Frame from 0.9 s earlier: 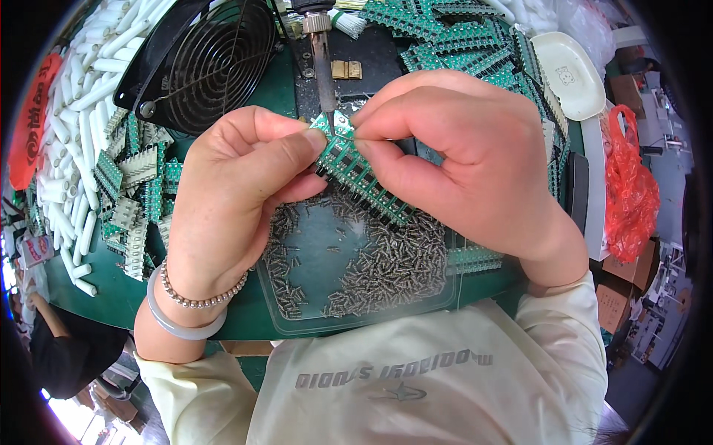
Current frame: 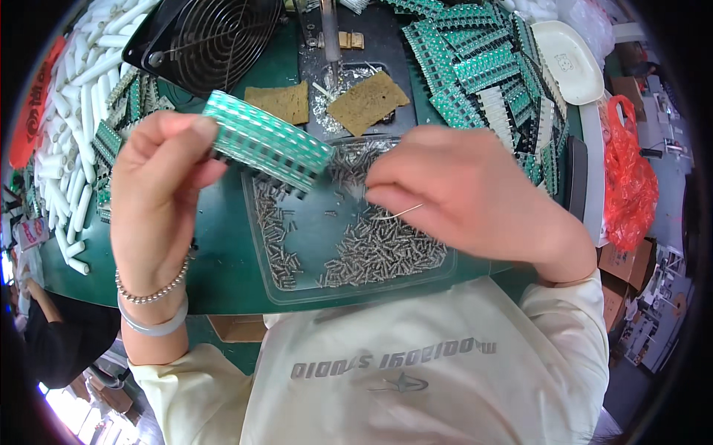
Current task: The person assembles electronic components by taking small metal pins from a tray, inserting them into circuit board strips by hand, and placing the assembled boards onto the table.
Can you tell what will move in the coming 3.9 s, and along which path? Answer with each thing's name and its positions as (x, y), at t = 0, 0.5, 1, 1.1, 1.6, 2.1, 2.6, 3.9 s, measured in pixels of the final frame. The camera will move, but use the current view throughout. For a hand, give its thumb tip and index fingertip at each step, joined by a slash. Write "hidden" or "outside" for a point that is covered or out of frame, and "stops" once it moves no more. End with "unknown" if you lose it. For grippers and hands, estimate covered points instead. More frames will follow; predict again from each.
green circuit board strip: (267, 142) (207, 135) (234, 230) (237, 242) (248, 251) (256, 271) (392, 245) (369, 146)
thin solder wire: (399, 212) (409, 220) (422, 231) (443, 234) (398, 246) (412, 254) (426, 183) hidden
small metal spring pin: hidden hidden hidden hidden (314, 194) (334, 203) hidden hidden
left hand: (198, 130)/(203, 127) (130, 154)/(135, 136) (195, 159)/(231, 140) (223, 168)/(259, 149) (262, 155)/(298, 157) (292, 184)/(312, 176) (317, 190)/(317, 194) (320, 110)/(316, 111)
right hand: (392, 191)/(391, 179) (319, 223)/(307, 212) (400, 202)/(385, 201) (376, 206)/(375, 208) (343, 200)/(379, 208) (353, 216)/(408, 224) (382, 180)/(395, 163) (385, 117)/(385, 106)

